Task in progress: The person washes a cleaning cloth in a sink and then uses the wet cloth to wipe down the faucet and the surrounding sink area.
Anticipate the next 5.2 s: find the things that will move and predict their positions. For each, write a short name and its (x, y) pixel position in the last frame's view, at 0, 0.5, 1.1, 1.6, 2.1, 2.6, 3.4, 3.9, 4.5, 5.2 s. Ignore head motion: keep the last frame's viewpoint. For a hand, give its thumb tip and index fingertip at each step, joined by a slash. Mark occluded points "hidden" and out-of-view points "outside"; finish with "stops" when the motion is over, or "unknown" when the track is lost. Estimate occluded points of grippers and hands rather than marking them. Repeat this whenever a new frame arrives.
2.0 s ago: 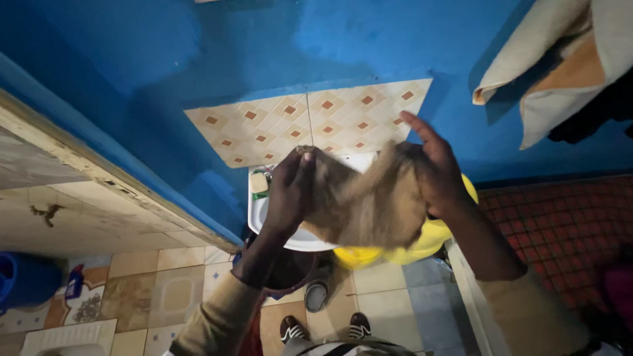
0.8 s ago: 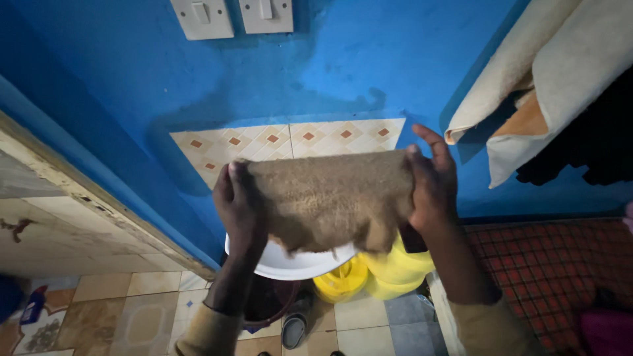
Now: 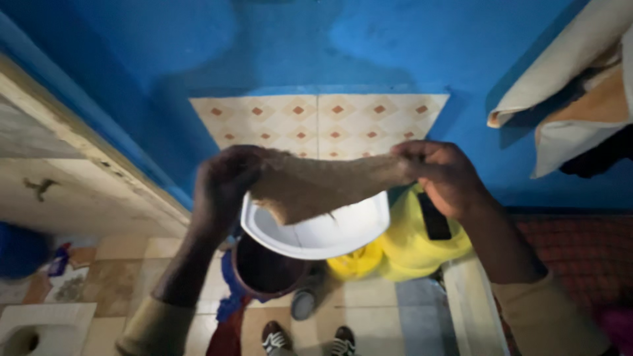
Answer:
brown cleaning cloth: (326, 183) (318, 170) (273, 199) (294, 227) (316, 215) (321, 233) (340, 206) (329, 210) (301, 226) (299, 235)
left hand: (260, 168)/(265, 156) (235, 164)/(232, 156) (270, 203)/(273, 198) (276, 215)/(277, 205) (280, 236)/(275, 227) (292, 242)/(282, 231) (294, 245)/(285, 231) (293, 240)/(283, 229) (293, 236)/(289, 225) (284, 238)/(274, 237)
right hand: (406, 167)/(396, 153) (384, 146)/(380, 151) (290, 217)/(285, 213) (304, 210)/(298, 209) (316, 208)/(312, 208) (333, 234)/(323, 232) (345, 218)/(341, 215) (337, 193)/(335, 194) (306, 225)/(299, 224) (297, 230)/(294, 212)

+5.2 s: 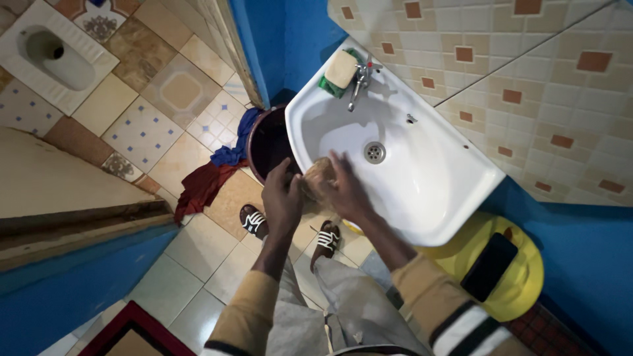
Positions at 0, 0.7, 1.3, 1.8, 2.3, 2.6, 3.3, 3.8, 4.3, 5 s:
brown cleaning cloth: (318, 179) (360, 181) (373, 177) (386, 173) (343, 128) (357, 131) (343, 136) (354, 122) (393, 89) (372, 79)
left hand: (297, 173)/(287, 159) (309, 160)/(304, 163) (310, 160)/(297, 165) (307, 160)/(280, 137) (311, 172)/(290, 145) (311, 166)/(288, 143) (309, 167)/(289, 143) (306, 168)/(287, 140) stops
right hand: (322, 170)/(337, 145) (357, 181)/(359, 173) (377, 204)/(381, 201) (393, 166)/(394, 154) (350, 142)/(330, 127) (352, 143)/(352, 118) (336, 140)/(334, 129) (361, 153)/(344, 133) (386, 109)/(389, 85) (375, 108)/(371, 82)

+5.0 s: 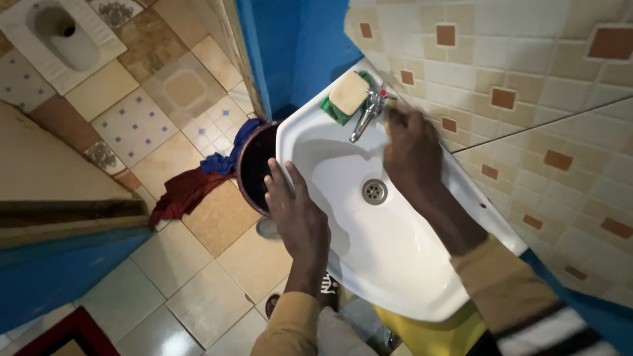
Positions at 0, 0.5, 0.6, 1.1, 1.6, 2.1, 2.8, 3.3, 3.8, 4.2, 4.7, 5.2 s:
brown cleaning cloth: (396, 111) (393, 116) (392, 119) (398, 145) (386, 145) (439, 173) (412, 136) (407, 142) (421, 167) (440, 197) (405, 160) (462, 220)
left hand: (303, 198)/(288, 159) (303, 199)/(290, 159) (303, 197)/(289, 158) (306, 200)/(292, 161) (305, 202)/(291, 162) (308, 202)/(294, 162) (308, 201)/(294, 160) (320, 192)/(324, 172) (317, 198)/(321, 175) (316, 193)/(317, 170) stops
right hand: (394, 143)/(393, 114) (396, 129)/(401, 129) (398, 141)/(397, 129) (394, 151)/(394, 119) (382, 133)/(374, 120) (439, 175)/(453, 150) (412, 171)/(411, 140) (410, 167)/(405, 144) (441, 189)/(428, 167) (447, 224)/(449, 194) (422, 177)/(410, 159) (478, 250)/(469, 213)

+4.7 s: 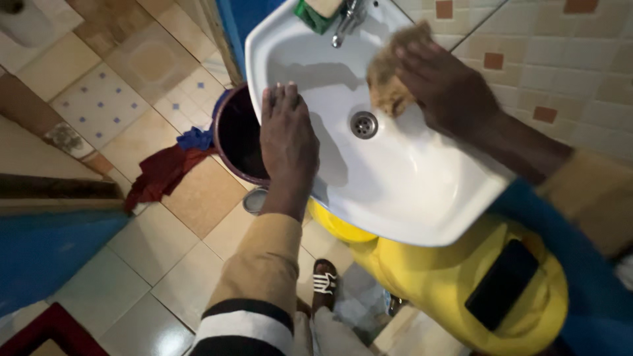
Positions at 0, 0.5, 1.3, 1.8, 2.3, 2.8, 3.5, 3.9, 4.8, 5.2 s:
brown cleaning cloth: (396, 71) (461, 136) (423, 209) (428, 200) (339, 110) (370, 154) (352, 170) (303, 109) (295, 54) (333, 73)
left hand: (299, 115)/(297, 92) (302, 117)/(295, 90) (301, 121)/(298, 96) (298, 117)/(297, 89) (307, 112)/(300, 90) (300, 116)/(300, 89) (299, 112)/(305, 88) (273, 91)/(284, 62) (287, 41)/(297, 22) (309, 40)/(311, 11)
right hand: (415, 91)/(401, 69) (478, 166)/(467, 125) (435, 227)/(426, 202) (438, 233)/(437, 202) (313, 137)/(313, 108) (383, 181)/(369, 166) (346, 199)/(349, 175) (262, 139)/(284, 99) (341, 45)/(328, 47) (380, 88)/(392, 80)

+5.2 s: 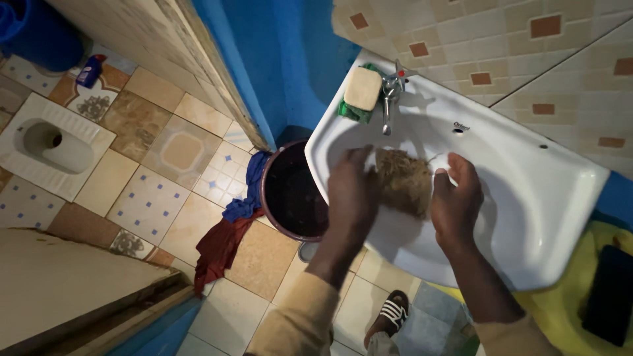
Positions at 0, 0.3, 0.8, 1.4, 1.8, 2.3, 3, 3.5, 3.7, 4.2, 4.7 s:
brown cleaning cloth: (403, 183) (418, 190) stops
cream soap bar: (362, 88) (362, 88) (363, 89) (366, 88) (362, 101) (507, 189) (536, 186) (536, 186) (536, 186) (536, 186) hidden
green scouring pad: (355, 110) (355, 110) (355, 110) (355, 110) (355, 110) (355, 110) (355, 110) (355, 110) (344, 91) (380, 137) (558, 176)
left hand: (375, 166)/(369, 144) (344, 108)/(341, 97) (355, 92)/(348, 82) (355, 92)/(349, 90) (355, 105)/(356, 102) (499, 195)/(497, 190) (515, 192)/(513, 179) (328, 102)/(325, 90) (331, 104)/(325, 101) (387, 140)/(386, 140) (563, 173)/(547, 170)
right hand: (438, 170)/(443, 157) (364, 140)/(372, 121) (370, 103)/(356, 103) (377, 95)/(367, 101) (368, 117)/(365, 128) (507, 207)/(504, 210) (534, 222)/(552, 213) (346, 116)/(357, 114) (345, 100)/(352, 112) (399, 152)/(400, 168) (575, 194)/(566, 210)

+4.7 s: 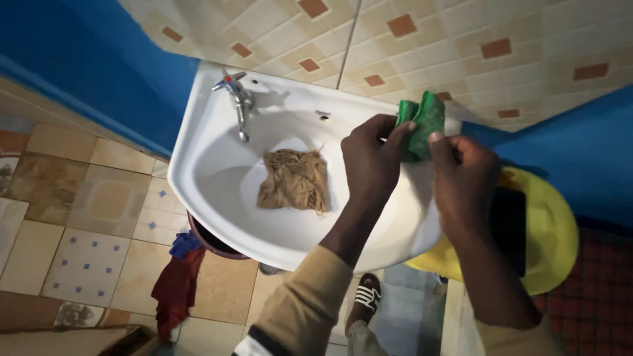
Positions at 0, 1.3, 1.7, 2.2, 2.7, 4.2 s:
brown cleaning cloth: (294, 180) (250, 192) (169, 106) (178, 102) (187, 104) (281, 242)
green scouring pad: (421, 125) (417, 148) stops
left hand: (410, 124)/(402, 124) (208, 187)/(176, 159) (188, 200)/(148, 169) (190, 200)/(143, 167) (195, 190)/(152, 169) (281, 247)/(220, 241)
right hand: (433, 139)/(434, 155) (253, 204)/(238, 189) (183, 130)/(194, 93) (189, 135)/(176, 95) (175, 139)/(171, 101) (285, 208)/(276, 213)

